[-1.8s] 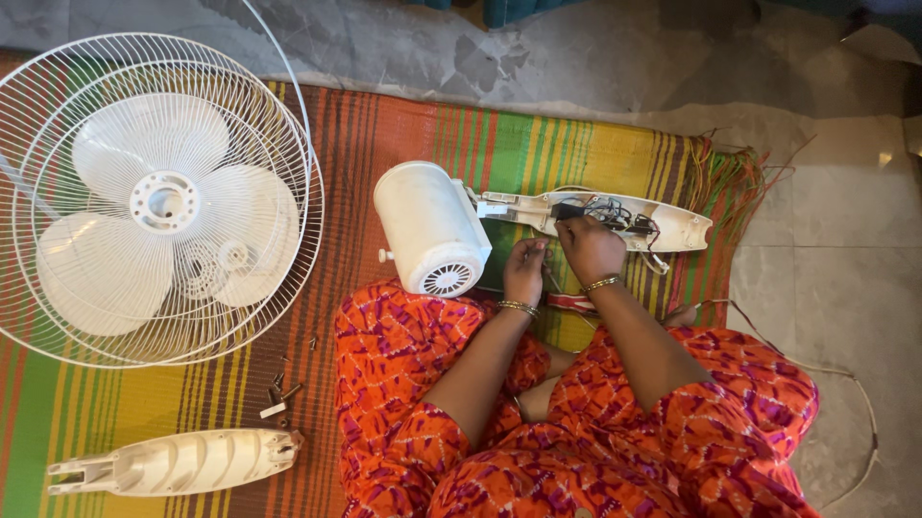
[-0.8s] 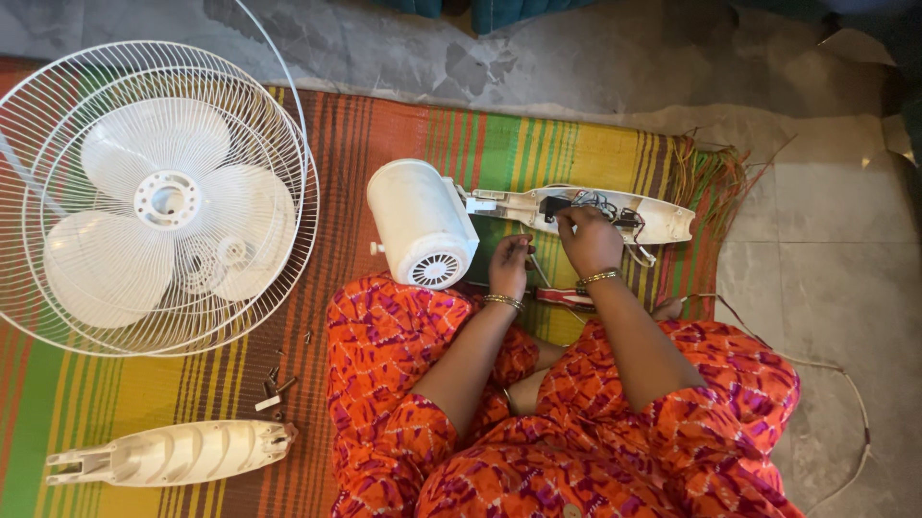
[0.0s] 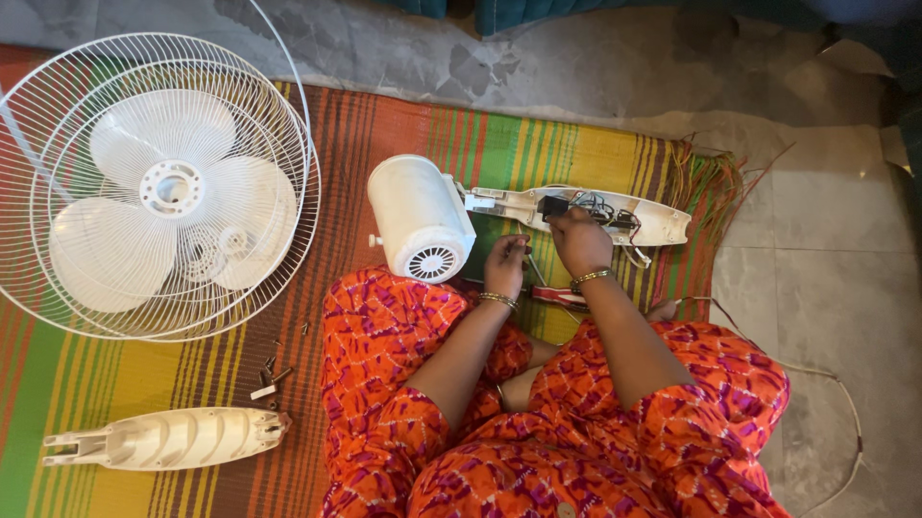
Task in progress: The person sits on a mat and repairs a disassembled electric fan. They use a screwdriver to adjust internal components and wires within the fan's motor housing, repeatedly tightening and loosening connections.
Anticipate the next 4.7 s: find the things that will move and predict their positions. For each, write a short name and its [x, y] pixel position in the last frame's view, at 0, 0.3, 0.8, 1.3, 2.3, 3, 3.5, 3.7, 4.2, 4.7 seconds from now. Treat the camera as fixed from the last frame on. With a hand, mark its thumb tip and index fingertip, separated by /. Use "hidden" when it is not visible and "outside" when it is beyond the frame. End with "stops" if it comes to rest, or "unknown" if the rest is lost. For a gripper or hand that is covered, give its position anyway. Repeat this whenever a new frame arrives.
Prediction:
red and black handled screwdriver: [553, 295] [553, 295] [553, 295] [560, 293] [655, 208] [616, 207] [611, 207] [610, 205] stops
left hand: [522, 241]/[525, 240] [523, 242]/[526, 240] [521, 243]/[524, 241] [523, 244]/[526, 241] [547, 236]/[541, 206] [543, 225]/[542, 180] stops
right hand: [551, 227]/[549, 221] [551, 228]/[549, 224] [557, 228]/[553, 220] [574, 305]/[574, 271] [672, 198]/[715, 158] [616, 211]/[650, 179] [611, 210]/[641, 177] [610, 209]/[643, 175] [607, 208]/[637, 173] [597, 207]/[632, 174]

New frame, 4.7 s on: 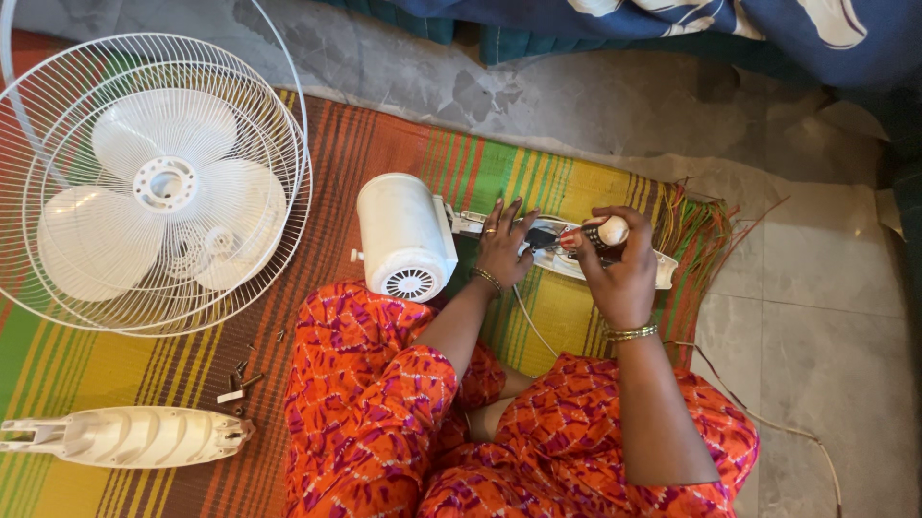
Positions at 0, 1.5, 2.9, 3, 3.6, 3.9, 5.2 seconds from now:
red and black handled screwdriver: [583, 236] [576, 238] [574, 239] [574, 240] [564, 247] [563, 244] [560, 252]
right hand: [576, 238]/[612, 208] [573, 246]/[596, 207] [557, 237]/[598, 205] [567, 243]/[605, 201] [560, 261]/[577, 225] [548, 257]/[574, 227] [546, 267]/[570, 229]

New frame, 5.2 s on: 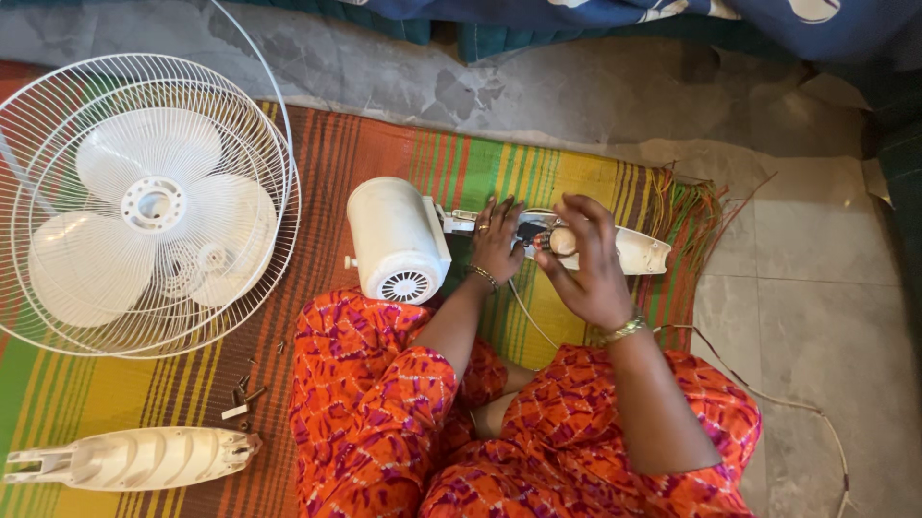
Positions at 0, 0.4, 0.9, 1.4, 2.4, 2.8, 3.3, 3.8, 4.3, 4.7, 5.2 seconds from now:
red and black handled screwdriver: [549, 242] [552, 238] [554, 233] [559, 246] [550, 252] [561, 240] [569, 247] [571, 246] [553, 242] [550, 236] [570, 240]
left hand: [517, 245]/[519, 200] [519, 244]/[520, 201] [517, 227]/[522, 196] [560, 256]/[565, 230] [556, 258]/[558, 214] [563, 254]/[568, 212] [559, 253]/[570, 228] [566, 253]/[574, 226] [551, 247]/[554, 220] [561, 230]/[558, 230] [576, 241]/[573, 214]
right hand: [537, 258]/[557, 218] [534, 252]/[557, 211] [528, 239]/[560, 215] [560, 267]/[566, 234] [550, 275]/[564, 242] [573, 260]/[579, 237] [568, 274]/[584, 241] [566, 272]/[594, 235] [557, 258]/[567, 236] [563, 276]/[569, 234] [552, 261]/[586, 242]

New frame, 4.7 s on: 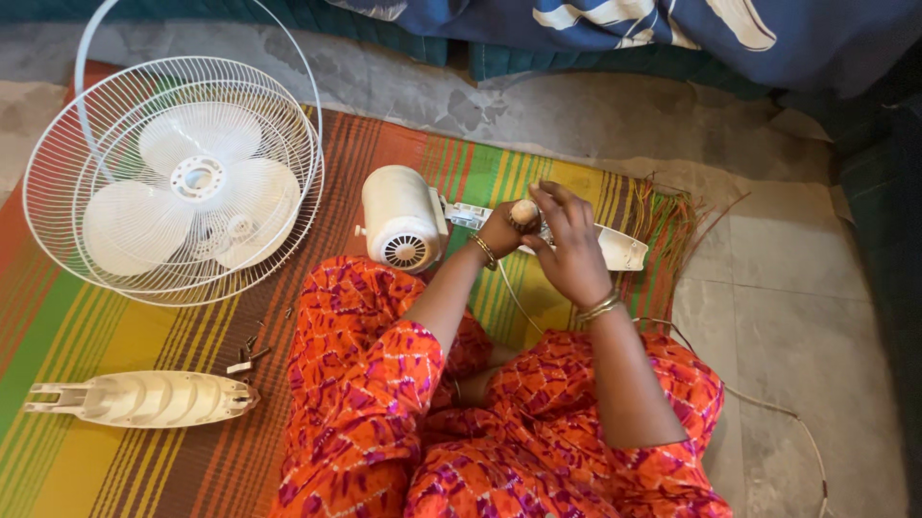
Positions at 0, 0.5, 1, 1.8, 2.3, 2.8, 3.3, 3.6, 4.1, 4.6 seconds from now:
red and black handled screwdriver: [523, 217] [541, 222] [533, 225] [519, 229] [504, 236] [509, 231] [498, 232] [506, 235] [509, 223] [491, 221]
left hand: [539, 223]/[537, 224] [551, 231]/[549, 207] [524, 242]/[520, 238] [518, 235]/[524, 212] [509, 250]/[490, 192] [512, 249]/[513, 222] [504, 252]/[507, 222] [500, 251]/[514, 229] [506, 249]/[507, 221] [502, 246]/[510, 220]
right hand: [526, 237]/[530, 196] [520, 231]/[550, 214] [506, 273]/[486, 246] [504, 239]/[527, 214] [513, 257]/[519, 240] [495, 233]/[536, 222] [501, 250]/[503, 223] [489, 241]/[526, 241] [502, 238]/[529, 234] [492, 243]/[497, 212]

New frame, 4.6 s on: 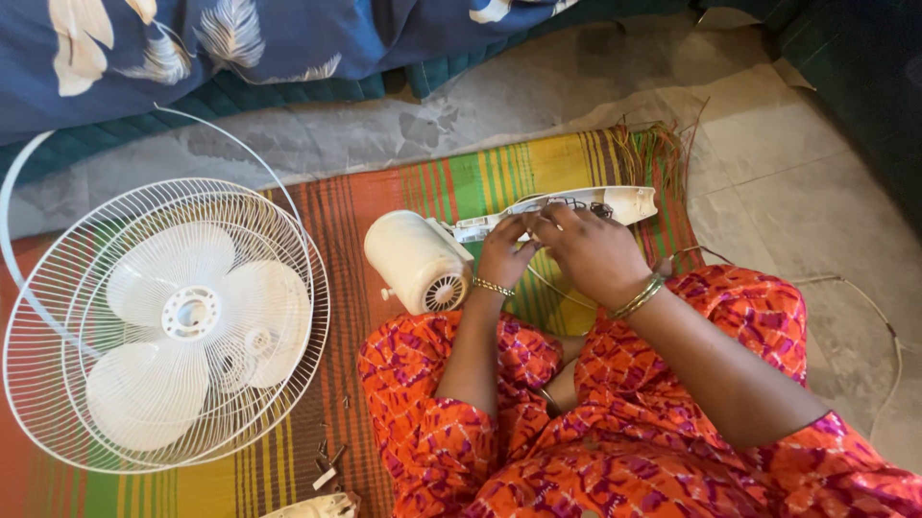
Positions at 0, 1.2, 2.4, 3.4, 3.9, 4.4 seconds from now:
red and black handled screwdriver: [537, 227] [557, 219] [547, 232] [549, 240] [550, 244] [576, 238]
left hand: [540, 243]/[537, 216] [543, 238]/[535, 222] [537, 244]/[539, 225] [535, 250]/[533, 233] [536, 254]/[531, 227] [528, 262]/[521, 238]
right hand: [548, 249]/[540, 216] [547, 227]/[584, 217] [531, 245]/[576, 236] [550, 251]/[540, 220] [546, 259]/[566, 245] [585, 253]/[592, 223]

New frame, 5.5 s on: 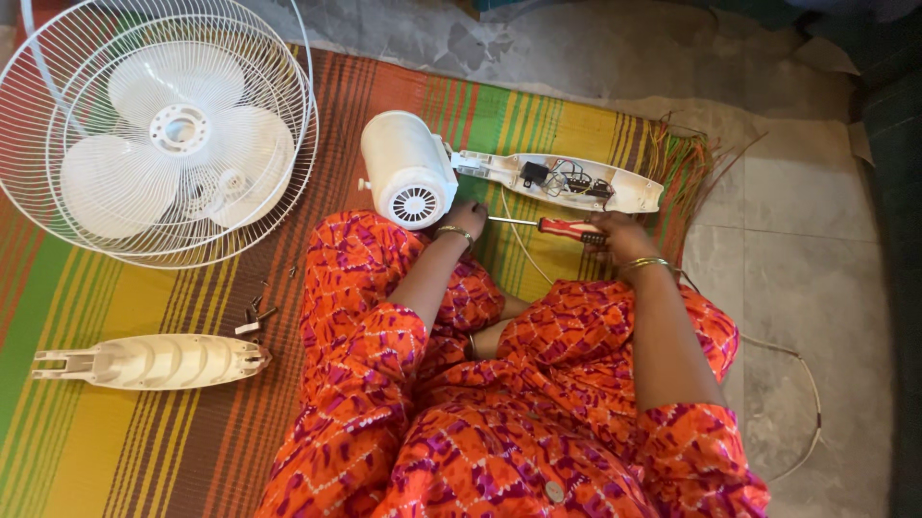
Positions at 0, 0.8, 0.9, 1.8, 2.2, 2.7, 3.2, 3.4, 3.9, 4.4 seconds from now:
red and black handled screwdriver: [562, 227] [537, 249] stops
small black capacitor with wires: [534, 173] [534, 173] [534, 173] [531, 174] [532, 177] [533, 178] [520, 173] stops
left hand: [486, 204]/[478, 209] [503, 212]/[505, 196] [508, 199]/[521, 179] [523, 182]/[531, 167] [525, 183]/[532, 168] [517, 182]/[533, 167] [495, 219]/[507, 195] [495, 219]/[496, 186] [502, 214]/[490, 181] [503, 208]/[489, 174]
right hand: [596, 218]/[590, 220] [577, 193]/[585, 189] [569, 186]/[574, 185] [551, 213]/[558, 206] [550, 215]/[558, 207] [550, 214]/[558, 205] [557, 188]/[558, 175] [535, 180]/[537, 165] [523, 179]/[527, 163] [525, 180]/[520, 163]

